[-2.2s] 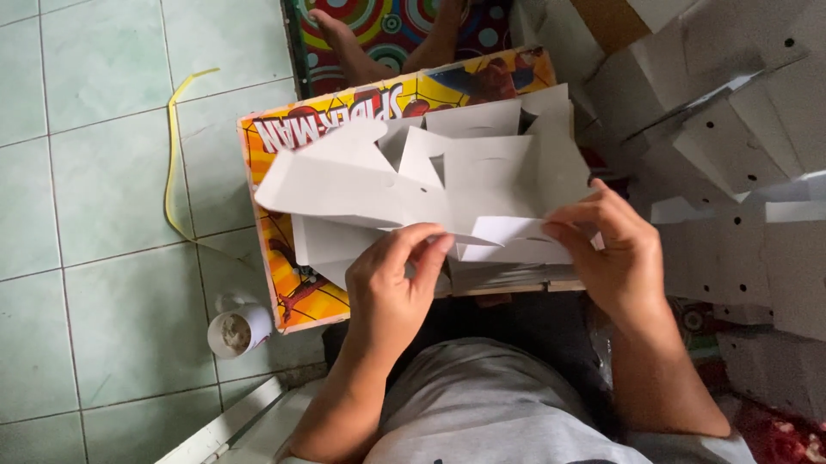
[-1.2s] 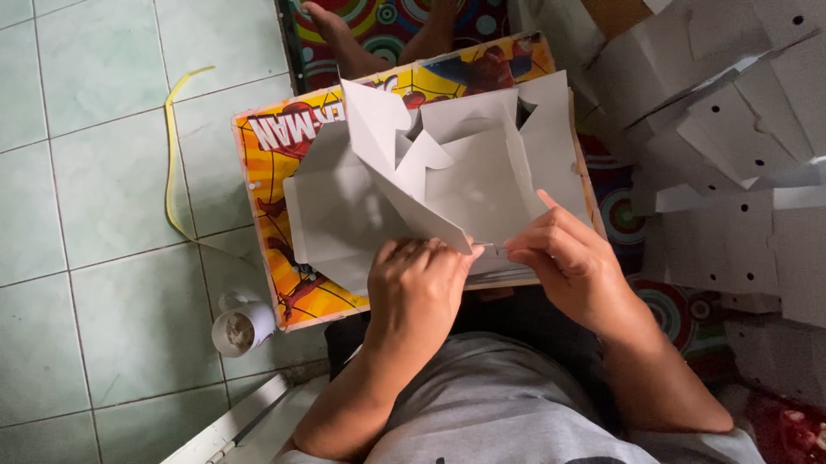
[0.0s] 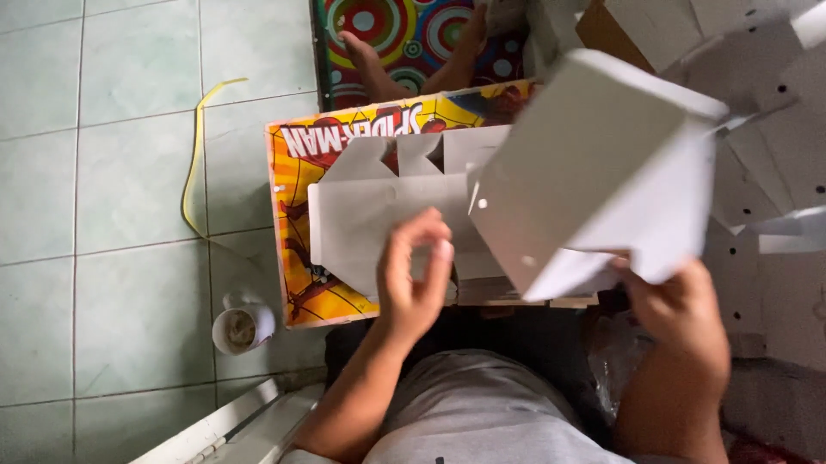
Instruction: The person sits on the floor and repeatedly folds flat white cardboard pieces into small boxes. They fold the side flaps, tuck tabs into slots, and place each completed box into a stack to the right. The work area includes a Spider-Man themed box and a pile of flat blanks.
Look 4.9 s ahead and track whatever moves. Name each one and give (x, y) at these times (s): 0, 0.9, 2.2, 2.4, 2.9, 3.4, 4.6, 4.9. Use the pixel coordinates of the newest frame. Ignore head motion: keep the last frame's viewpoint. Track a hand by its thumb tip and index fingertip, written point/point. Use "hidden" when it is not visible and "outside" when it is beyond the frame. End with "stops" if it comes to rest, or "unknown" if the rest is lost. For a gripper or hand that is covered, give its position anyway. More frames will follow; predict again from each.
white cardboard box blank: (587, 180) (470, 234) (500, 215) (503, 215) (495, 218) (499, 201) (494, 212) (490, 221)
left hand: (445, 245)/(439, 222) (419, 270)/(416, 270) (407, 233)/(400, 233) (418, 230)/(412, 231) (438, 226)/(424, 225) (458, 233)/(449, 234) (464, 243)/(460, 247) (458, 255)/(470, 258)
right hand: (617, 263)/(617, 263) (612, 234)/(604, 221) (561, 209)/(571, 198) (532, 213)/(544, 191) (517, 232)/(526, 188) (493, 243)/(496, 204) (497, 236)/(494, 237) (494, 240)/(494, 244)

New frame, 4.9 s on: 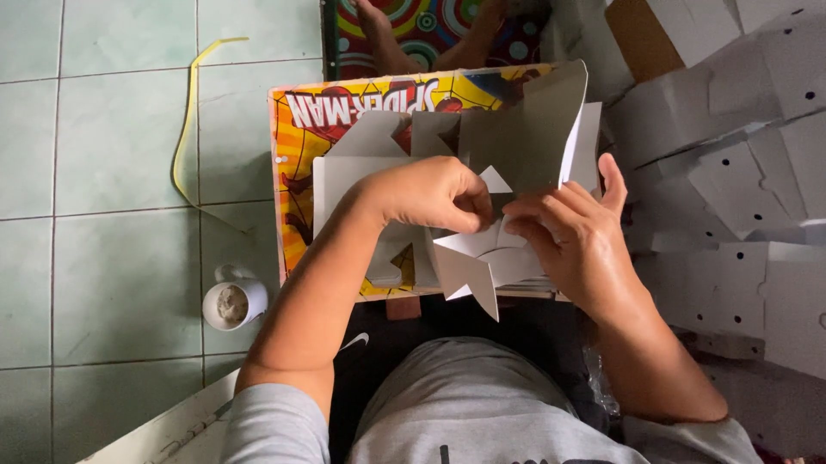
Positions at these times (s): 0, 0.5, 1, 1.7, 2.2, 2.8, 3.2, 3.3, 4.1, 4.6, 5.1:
white cardboard box blank: (510, 193) (514, 188) (515, 197) (511, 203) (515, 200) (507, 189) (472, 172) (488, 179) (486, 192) (466, 209) (524, 225)
left hand: (474, 227)/(485, 231) (488, 226)/(494, 227) (474, 258)/(456, 248) (481, 229)/(475, 224) (458, 207)/(457, 171) (385, 234)/(478, 192) (371, 213)/(456, 172) (384, 214)/(475, 180) (420, 216)/(493, 199) (413, 231)/(468, 200) (516, 307)/(444, 199)
right hand: (512, 213)/(513, 218) (507, 285)/(497, 210) (503, 281)/(501, 211) (500, 282)/(500, 219) (507, 280)/(510, 217) (493, 281)/(541, 225) (669, 263)/(698, 243) (665, 226)/(762, 156) (532, 250)/(546, 217) (525, 260)/(538, 232) (592, 234)/(589, 186)

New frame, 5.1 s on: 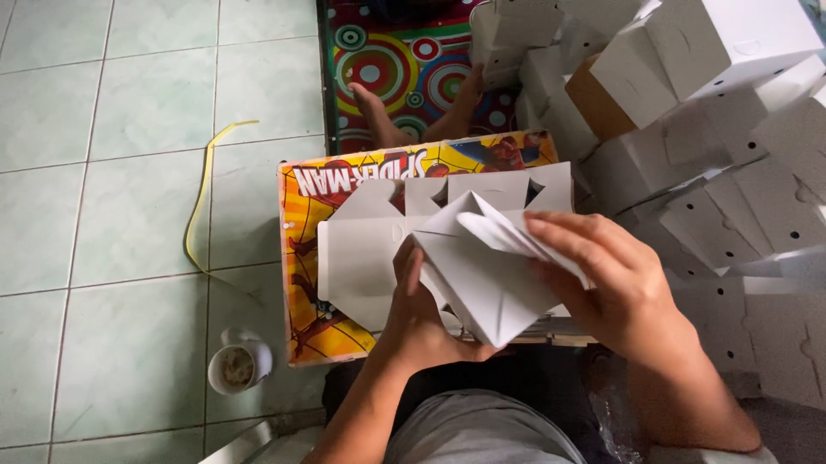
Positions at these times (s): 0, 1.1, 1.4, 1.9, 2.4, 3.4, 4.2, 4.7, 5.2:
white cardboard box blank: (490, 264) (498, 272) (498, 276) (484, 273) (478, 260) (477, 257) (473, 239) hidden hidden
white cardboard box blank: (374, 247) (374, 247) (374, 247) (374, 247) (374, 247) (374, 247) (374, 247) (374, 247) (452, 229)
left hand: (497, 343)/(421, 246) (496, 347)/(437, 252) (500, 337)/(450, 261) (473, 333)/(432, 225) (463, 297)/(442, 238) (495, 324)/(422, 228) (418, 264)/(396, 214) (485, 298)/(472, 247) (471, 286)/(471, 284)
right hand: (544, 268)/(535, 228) (575, 271)/(540, 252) (543, 285)/(531, 247) (520, 336)/(510, 228) (496, 303)/(523, 207) (488, 307)/(513, 213) (493, 305)/(479, 298) unknown

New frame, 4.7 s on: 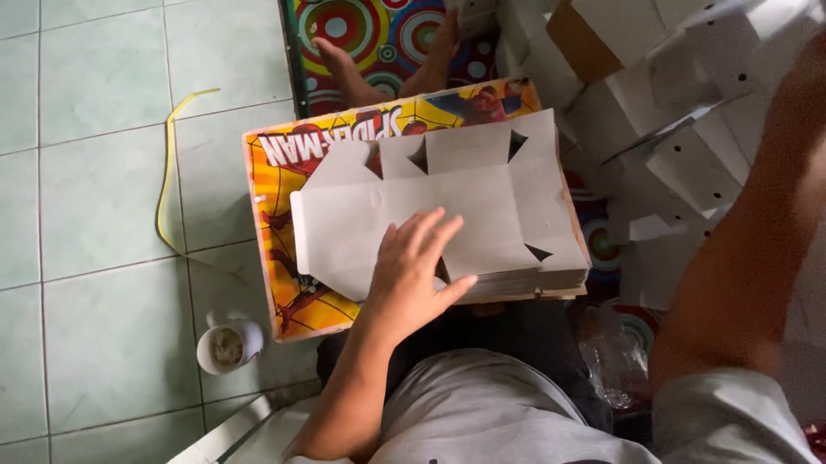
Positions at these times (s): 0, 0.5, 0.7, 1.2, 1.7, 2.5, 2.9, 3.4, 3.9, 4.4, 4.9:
white cardboard box blank: (445, 206) (435, 208) (432, 210) (424, 208) (433, 215) (428, 219) (428, 215) (429, 214) (423, 209) (428, 197) (447, 184)
left hand: (472, 272)/(455, 220) (456, 260)/(457, 257) (442, 250)/(457, 235) (429, 240)/(442, 225) (436, 239)/(435, 239) (453, 251)/(453, 253) (451, 250)/(451, 254) (460, 249)/(462, 254) (403, 316)/(404, 296) (424, 232)/(418, 206) (466, 233)/(468, 226)

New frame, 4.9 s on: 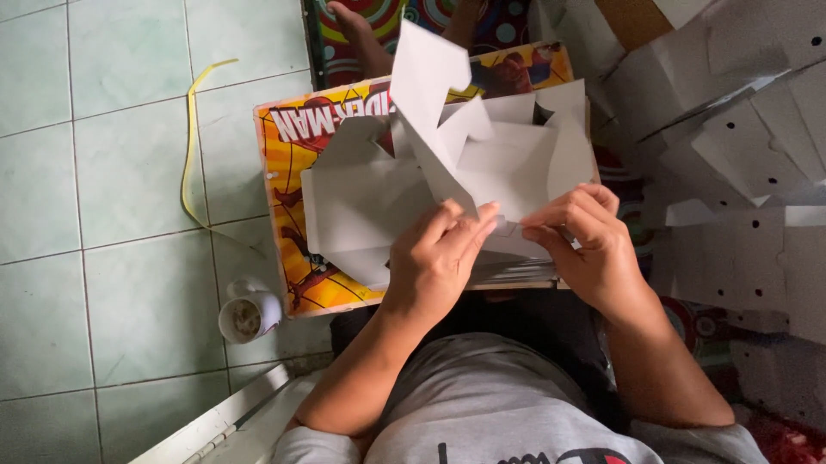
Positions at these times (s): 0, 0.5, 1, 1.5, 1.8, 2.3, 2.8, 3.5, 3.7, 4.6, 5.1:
white cardboard box blank: (471, 168) (500, 173) (521, 176) (580, 187) (513, 185) (528, 209) (540, 198) (536, 196) (528, 203) (530, 195) (525, 195)
left hand: (489, 222)/(492, 214) (496, 223)/(496, 222) (488, 250)/(499, 236) (445, 246)/(424, 168) (431, 256)/(417, 246) (492, 265)/(481, 264) (490, 244)/(469, 246) (457, 219)/(442, 230) (464, 222)/(445, 229) (496, 217)/(478, 230) (497, 221)/(479, 233)
right hand: (523, 229)/(529, 224) (525, 233)/(532, 227) (543, 225)/(559, 228) (653, 241)/(673, 211) (555, 152)/(589, 123) (545, 388)/(508, 357) (598, 224)/(576, 201) (635, 190)/(643, 206) (603, 209)/(612, 211) (552, 205)/(540, 194) (540, 220)/(531, 209)

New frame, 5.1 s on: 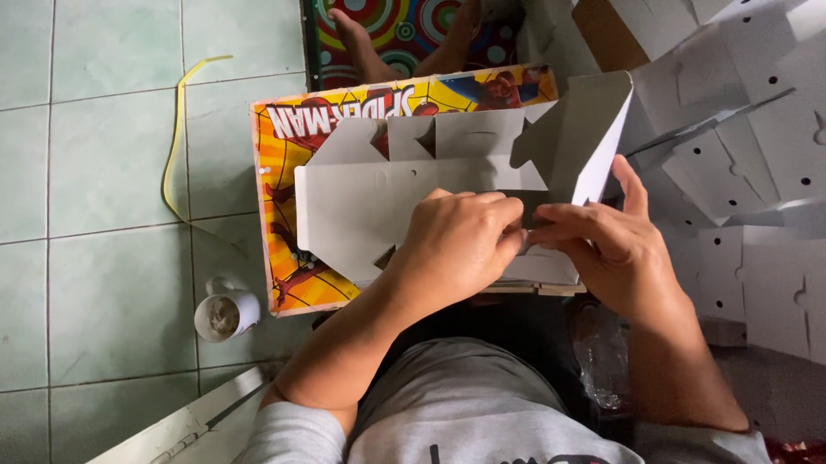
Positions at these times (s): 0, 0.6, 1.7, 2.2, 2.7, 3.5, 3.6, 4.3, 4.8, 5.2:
white cardboard box blank: (542, 204) (546, 202) (542, 196) (544, 200) (549, 205) (546, 207) (548, 207) (512, 185) (508, 177) (509, 177)
left hand: (513, 227)/(496, 238) (511, 251)/(495, 229) (531, 249)/(512, 246) (532, 251)/(515, 245) (531, 245)/(514, 242) (530, 249)/(515, 244) (533, 247)/(522, 237) (418, 216)/(486, 204) (429, 208)/(477, 200) (441, 205)/(477, 203)
right hand: (554, 228)/(548, 216) (554, 226)/(556, 203) (541, 242)/(538, 231) (563, 237)/(553, 223) (562, 239)/(556, 239) (560, 244)/(547, 238) (556, 238)/(550, 233) (542, 238)/(544, 227) (534, 242)/(541, 242) (530, 238)/(537, 238)

